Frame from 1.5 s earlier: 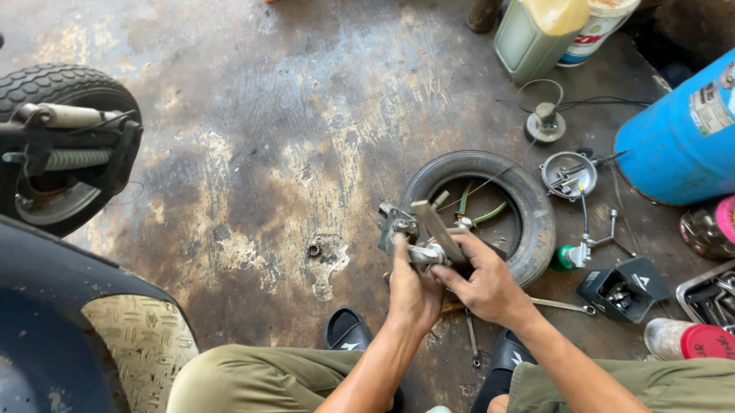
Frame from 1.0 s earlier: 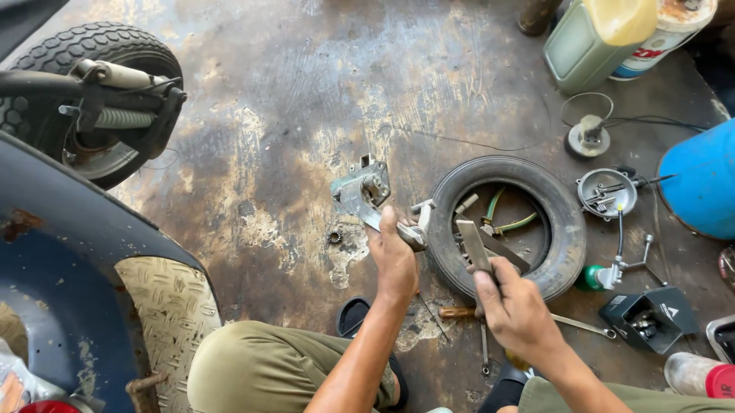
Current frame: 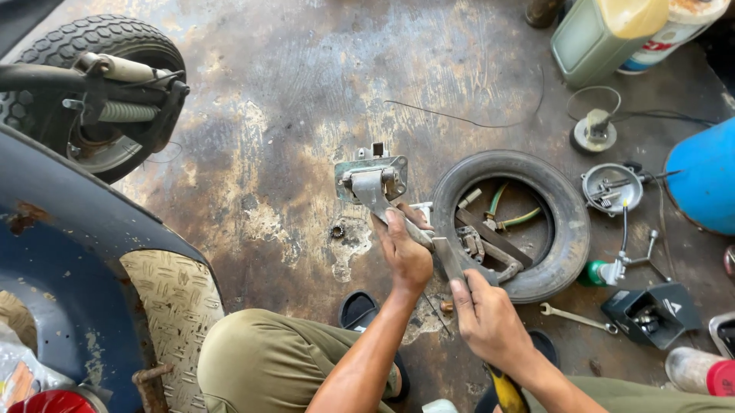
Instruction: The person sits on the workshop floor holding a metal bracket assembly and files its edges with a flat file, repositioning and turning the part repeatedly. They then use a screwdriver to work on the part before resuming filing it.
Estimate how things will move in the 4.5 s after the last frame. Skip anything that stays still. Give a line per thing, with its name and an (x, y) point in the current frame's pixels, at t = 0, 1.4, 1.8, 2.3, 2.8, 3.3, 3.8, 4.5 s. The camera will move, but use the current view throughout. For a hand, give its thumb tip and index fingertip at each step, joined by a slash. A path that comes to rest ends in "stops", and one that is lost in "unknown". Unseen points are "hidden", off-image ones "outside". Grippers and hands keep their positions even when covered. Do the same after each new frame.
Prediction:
metal pedal bracket assembly: (384, 203) (408, 199) (420, 205) (402, 203) (404, 202) (414, 199) (408, 197) (401, 196)
flat file with yellow handle: (475, 321) (476, 320) (476, 324) (476, 326) (474, 325) (477, 318) (508, 309) (480, 330)
left hand: (387, 216)/(422, 227) (404, 214)/(426, 207) (417, 221)/(445, 210) (399, 216)/(419, 206) (401, 216)/(420, 203) (413, 216)/(432, 204) (398, 207)/(422, 211) (402, 207)/(418, 202)
right hand: (458, 287)/(457, 293) (457, 290)/(458, 294) (458, 289)/(459, 297) (457, 293)/(457, 297) (458, 287)/(457, 296) (459, 280)/(456, 286) (480, 280)/(479, 234) (456, 288)/(453, 246)

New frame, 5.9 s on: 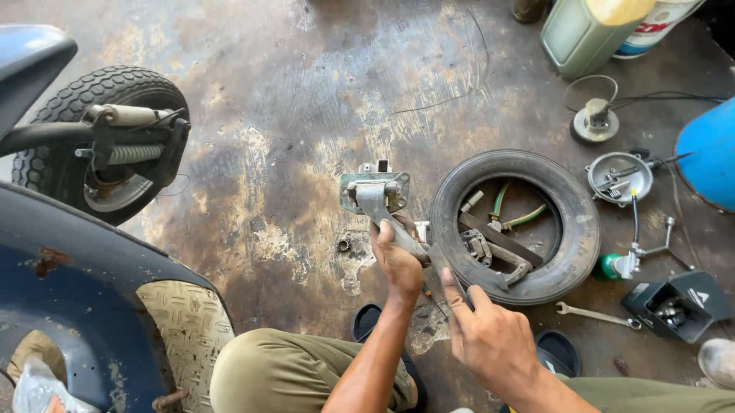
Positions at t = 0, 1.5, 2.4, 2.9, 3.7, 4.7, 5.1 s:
metal pedal bracket assembly: (382, 213) (396, 204) (387, 214) (394, 208) (441, 204) (509, 211) (504, 210)
flat file with yellow handle: (473, 333) (483, 300) (496, 290) (469, 309) (629, 300) (629, 253) (611, 226)
left hand: (383, 225)/(400, 214) (391, 219)/(415, 218) (383, 224)/(405, 222) (401, 222)/(413, 206) (419, 196)/(443, 205) (473, 199)/(500, 220) (505, 238)/(485, 192)
right hand: (457, 315)/(447, 269) (472, 295)/(475, 245) (486, 259)/(491, 225) (464, 265)/(463, 257) (565, 215)/(559, 206) (539, 231)/(550, 220) (543, 217)/(562, 215)

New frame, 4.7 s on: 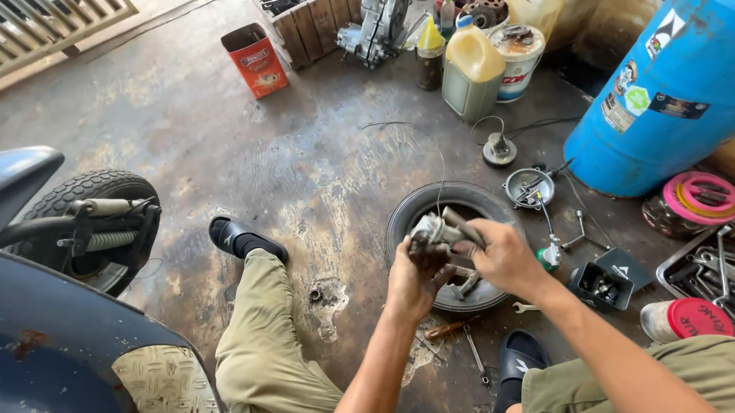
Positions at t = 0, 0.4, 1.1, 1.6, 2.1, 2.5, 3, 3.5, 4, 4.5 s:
metal pedal bracket assembly: (431, 237) (428, 238) (420, 261) (400, 283) (363, 275) (333, 274) (338, 279) (359, 281) (391, 293) (426, 298)
flat file with yellow handle: (485, 243) (467, 232) (451, 241) (441, 241) (444, 288) (408, 361) (402, 367) stops
screwdriver-like tool with orange and grey handle: (421, 342) (421, 342) (421, 342) (421, 342) (421, 342) (421, 342) (406, 332) (416, 347) (482, 256) (457, 267)
left hand: (404, 234)/(427, 247) (434, 261)/(414, 227) (413, 269)/(419, 266) (385, 273)/(402, 274) (337, 262)/(367, 270) (316, 267)/(333, 263) (317, 271)/(338, 266) (341, 271)/(359, 274) (374, 278)/(390, 263) (414, 289)/(431, 282)
right hand: (453, 248)/(460, 238) (453, 237)/(467, 233) (440, 240)/(455, 245) (460, 226)/(461, 234) (450, 291)/(437, 278) (403, 366)/(402, 349) (429, 344)/(430, 338) (427, 358)/(417, 348) (474, 284)/(474, 273) (442, 281)/(439, 269)

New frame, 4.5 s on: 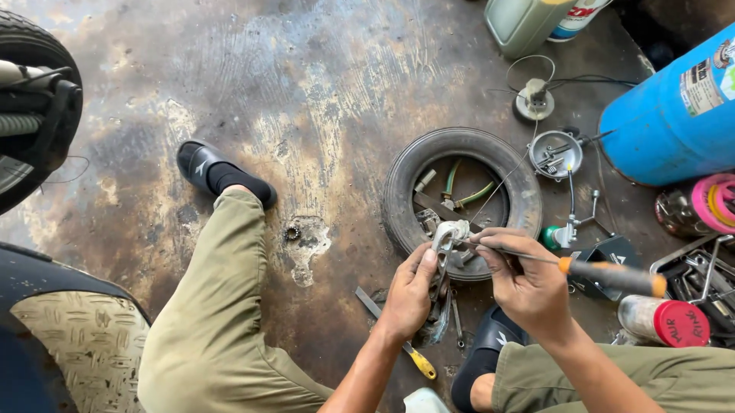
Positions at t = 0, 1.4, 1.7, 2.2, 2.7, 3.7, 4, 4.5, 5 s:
screwdriver-like tool with orange and grey handle: (563, 264) (538, 285) (531, 294) (541, 280) (540, 279) (533, 289) (542, 283) (537, 287) (524, 297)
right hand: (481, 255)/(485, 242) (476, 266)/(473, 255) (470, 264)/(467, 262) (476, 253)/(474, 253) (473, 252)/(469, 255) (473, 258)/(469, 258) (477, 253)/(473, 256) (468, 256)/(464, 258) (463, 261)/(457, 261)

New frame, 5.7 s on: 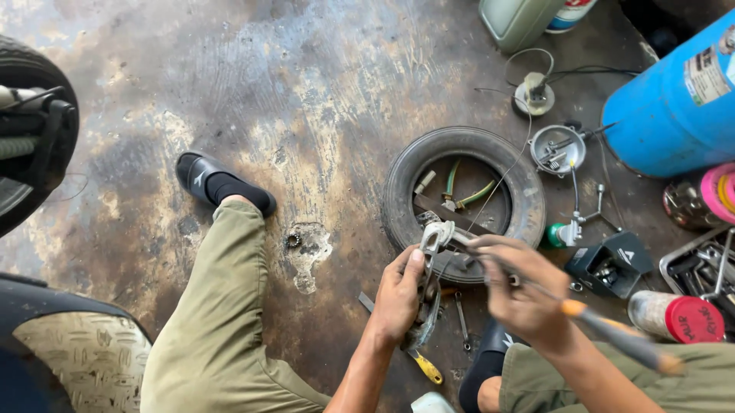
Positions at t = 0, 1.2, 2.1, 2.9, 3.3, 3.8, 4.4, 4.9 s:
screwdriver-like tool with orange and grey handle: (568, 306) (507, 301) (466, 304) (477, 297) (481, 290) (518, 228) (516, 258) (481, 298)
right hand: (481, 265)/(480, 256) (451, 265)/(450, 250) (450, 275)/(436, 246) (441, 254)/(437, 249) (440, 248)/(435, 245) (459, 234)/(453, 237) (448, 236)/(438, 232) (441, 248)/(435, 244)

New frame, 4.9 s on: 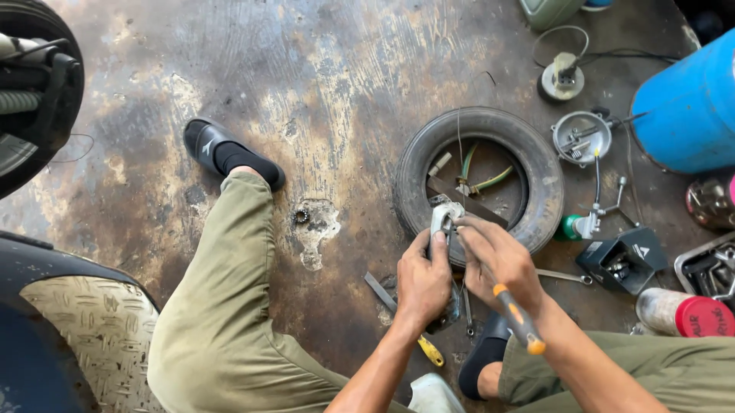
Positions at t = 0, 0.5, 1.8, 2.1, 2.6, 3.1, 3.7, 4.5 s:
metal pedal bracket assembly: (447, 252) (447, 254) (428, 241) (427, 240) (410, 197) (394, 190) (422, 229) (429, 241)
screwdriver-like tool with orange and grey handle: (498, 288) (519, 274) (593, 248) (581, 250) (613, 280) (627, 269) (569, 281) (547, 291)
left hand: (440, 234)/(444, 231) (440, 237)/(448, 236) (406, 219)/(430, 229) (407, 216)/(431, 223) (428, 212)/(419, 197) (400, 195)/(398, 175) (408, 211)/(428, 204) (413, 215)/(434, 242)
right hand: (459, 235)/(453, 231) (472, 233)/(464, 228) (507, 217)/(499, 210) (498, 221)/(492, 215) (525, 240)/(522, 227) (542, 220)/(530, 218) (482, 227)/(472, 224) (468, 232)/(454, 227)

